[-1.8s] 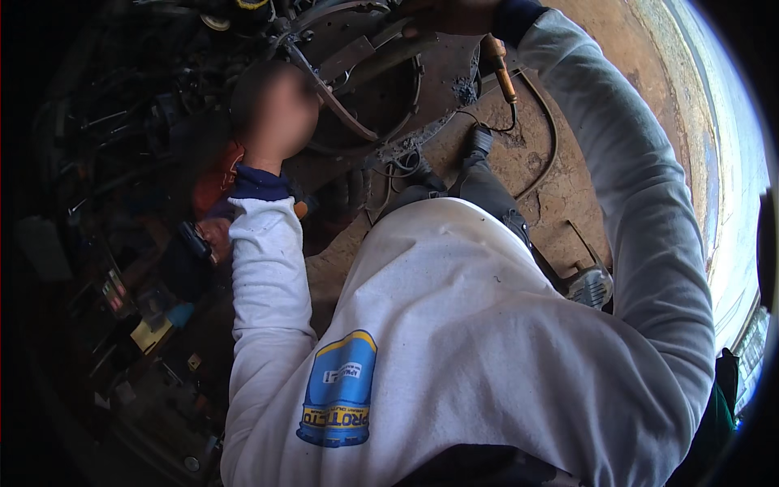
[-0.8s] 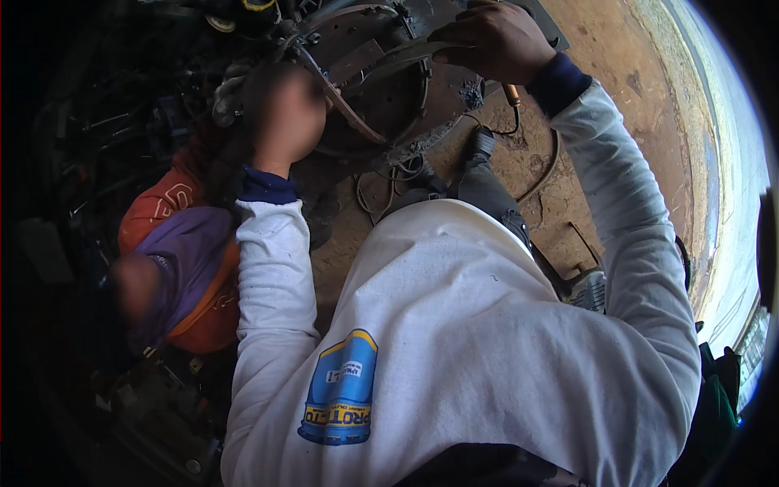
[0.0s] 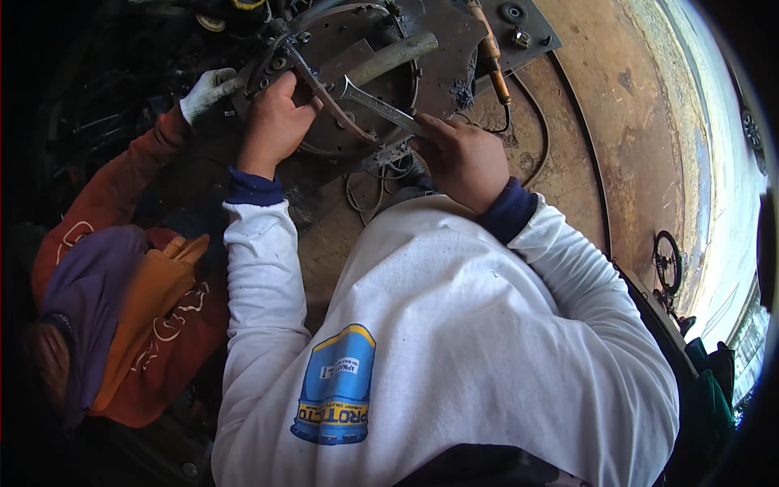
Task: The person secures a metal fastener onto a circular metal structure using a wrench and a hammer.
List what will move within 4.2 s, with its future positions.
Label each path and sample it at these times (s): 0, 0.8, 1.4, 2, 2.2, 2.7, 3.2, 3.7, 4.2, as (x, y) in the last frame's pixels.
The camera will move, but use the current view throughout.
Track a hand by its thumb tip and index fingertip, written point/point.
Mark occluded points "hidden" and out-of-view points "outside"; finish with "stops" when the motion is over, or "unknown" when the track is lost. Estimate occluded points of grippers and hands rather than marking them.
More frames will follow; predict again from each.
silver open-end wrench: (386, 110) (381, 53) (388, 107) (391, 55) (386, 52) (384, 53) (407, 110) (523, 146) (544, 123)
left hand: (319, 96)/(311, 81) (319, 91)/(310, 73) (320, 95)/(309, 83) (318, 93)/(312, 77) (317, 95)/(310, 79) (318, 94)/(311, 79) (280, 88)/(275, 57) (301, 36)/(312, 22) (208, 59)/(212, 43)
right hand: (419, 146)/(419, 123) (420, 34)/(409, 18) (420, 141)/(420, 118) (438, 52)/(432, 34) (433, 38)/(426, 25) (417, 36)/(413, 24) (445, 146)/(445, 120) (525, 189)/(537, 175) (522, 160)/(518, 160)

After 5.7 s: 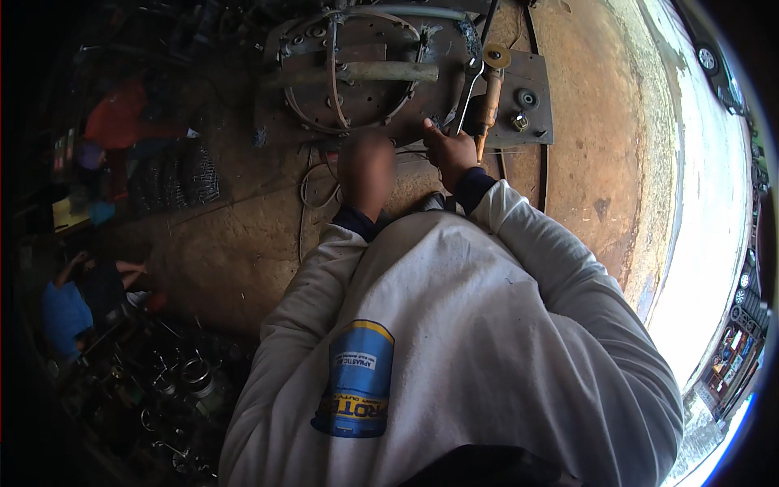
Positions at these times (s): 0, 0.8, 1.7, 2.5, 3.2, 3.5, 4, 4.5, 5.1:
silver open-end wrench: (466, 103) (466, 92) (487, 108) (496, 116) (393, 72) (394, 69) (384, 62) (373, 103) (398, 71)
left hand: (391, 150)/(390, 143) (394, 151)/(383, 143) (294, 141)/(281, 128) (277, 111)/(276, 124) (320, 81)/(320, 49) (329, 73)/(325, 55) (334, 69)/(330, 57) stops
right hand: (423, 122)/(429, 134) (429, 119)/(435, 124) (446, 137)/(459, 149) (465, 141)/(473, 149) (427, 79)/(437, 73) (440, 65)/(449, 66) (429, 60)/(435, 50) (390, 139)/(400, 126) (431, 84)/(441, 72)

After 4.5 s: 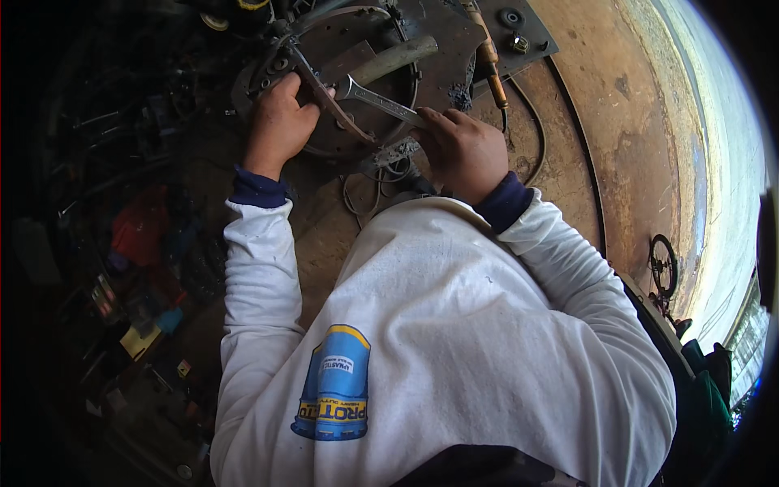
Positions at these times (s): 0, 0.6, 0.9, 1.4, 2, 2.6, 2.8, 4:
silver open-end wrench: (386, 105) (389, 59) (374, 48) (390, 95) (403, 118) (393, 58) (372, 46) (387, 104)
right hand: (424, 133)/(427, 115) (432, 56)/(432, 38) (410, 32)/(403, 15) (410, 122)/(430, 111) (435, 156)/(440, 142) (433, 51)/(431, 32) (412, 24)/(403, 10) (417, 138)/(421, 118)

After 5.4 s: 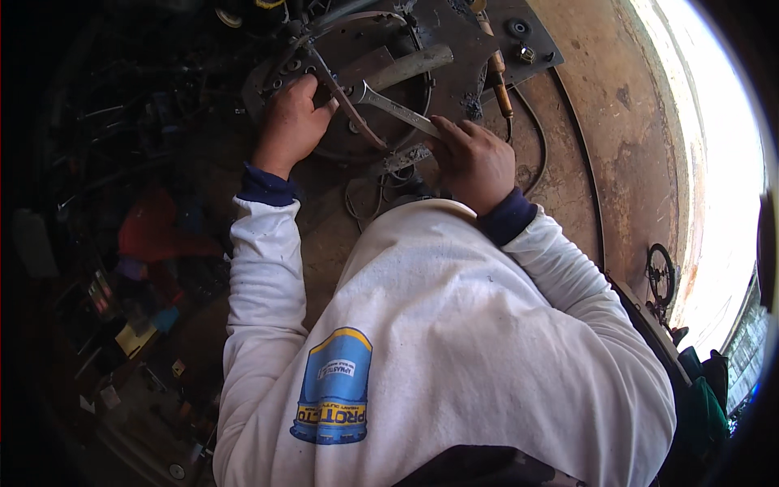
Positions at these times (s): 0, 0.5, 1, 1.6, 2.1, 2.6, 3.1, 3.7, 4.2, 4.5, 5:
silver open-end wrench: (405, 114) (410, 77) (392, 63) (402, 109) (403, 67) (386, 52) (405, 102) (392, 55) (379, 48) stops
left hand: (335, 101)/(322, 90) (334, 99)/(320, 89) (327, 96)/(320, 85) (340, 95)/(328, 85) (333, 96)/(320, 86) (337, 91)/(324, 74) (333, 97)/(323, 86) (337, 90)/(321, 82) (336, 92)/(318, 86) (335, 95)/(322, 85) (336, 94)/(324, 82)
right hand: (429, 145)/(434, 127) (448, 86)/(449, 68) (428, 53)/(428, 40) (434, 133)/(440, 114) (439, 68)/(442, 53) (412, 36)/(409, 24) (430, 123)/(441, 110) (442, 39)/(446, 29) (418, 28)/(423, 17) (431, 33)/(437, 22) (413, 32)/(415, 20)

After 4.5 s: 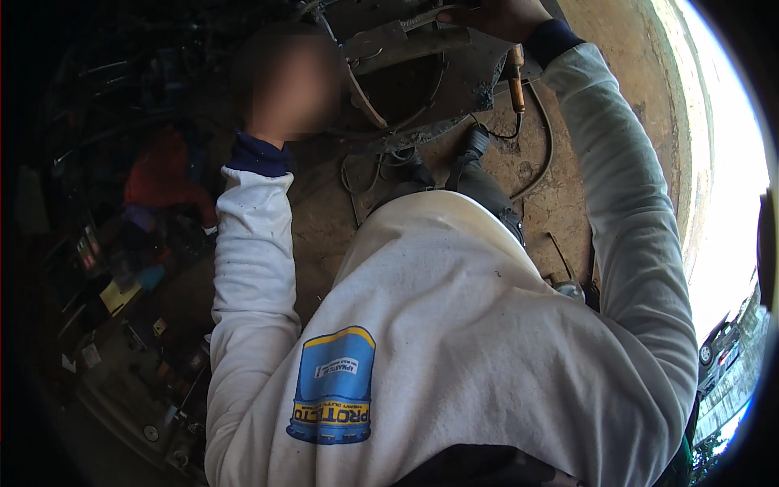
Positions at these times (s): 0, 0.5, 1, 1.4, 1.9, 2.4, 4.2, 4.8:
silver open-end wrench: (402, 28) (396, 28) (398, 29) (416, 77) (430, 68) (404, 28) (425, 71) (430, 54)
right hand: (454, 15)/(462, 5) (435, 11)/outside (431, 10)/outside (439, 99)/(451, 86) (468, 87)/(476, 72) (443, 15)/(450, 3) (451, 90)/(466, 80) (466, 69)/(480, 58)

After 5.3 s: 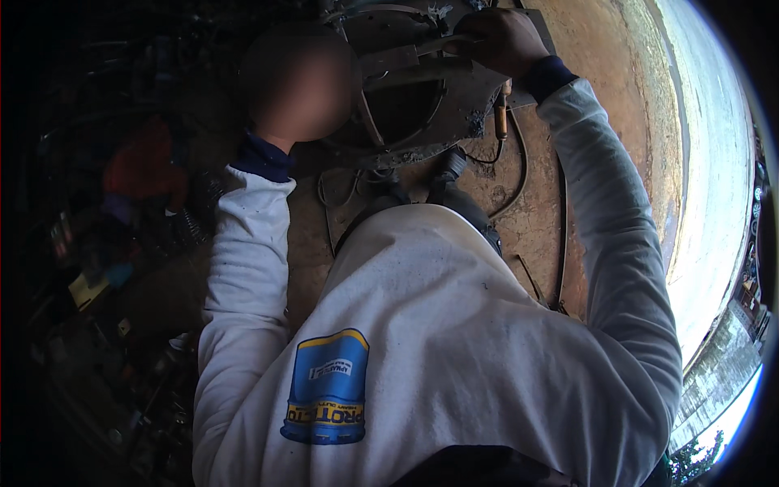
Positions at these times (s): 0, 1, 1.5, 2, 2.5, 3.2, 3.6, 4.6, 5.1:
silver open-end wrench: (420, 51) (419, 81) (433, 105) (413, 50) (412, 104) (425, 63) (408, 41) (434, 71) (411, 45)
right hand: (454, 46)/(464, 34) (442, 95)/(462, 89) (459, 127)/(473, 123) (450, 47)/(460, 34) (434, 137)/(450, 132) (461, 69)/(476, 57) (437, 36)/(450, 24) (465, 85)/(483, 78) (443, 38)/(456, 26)

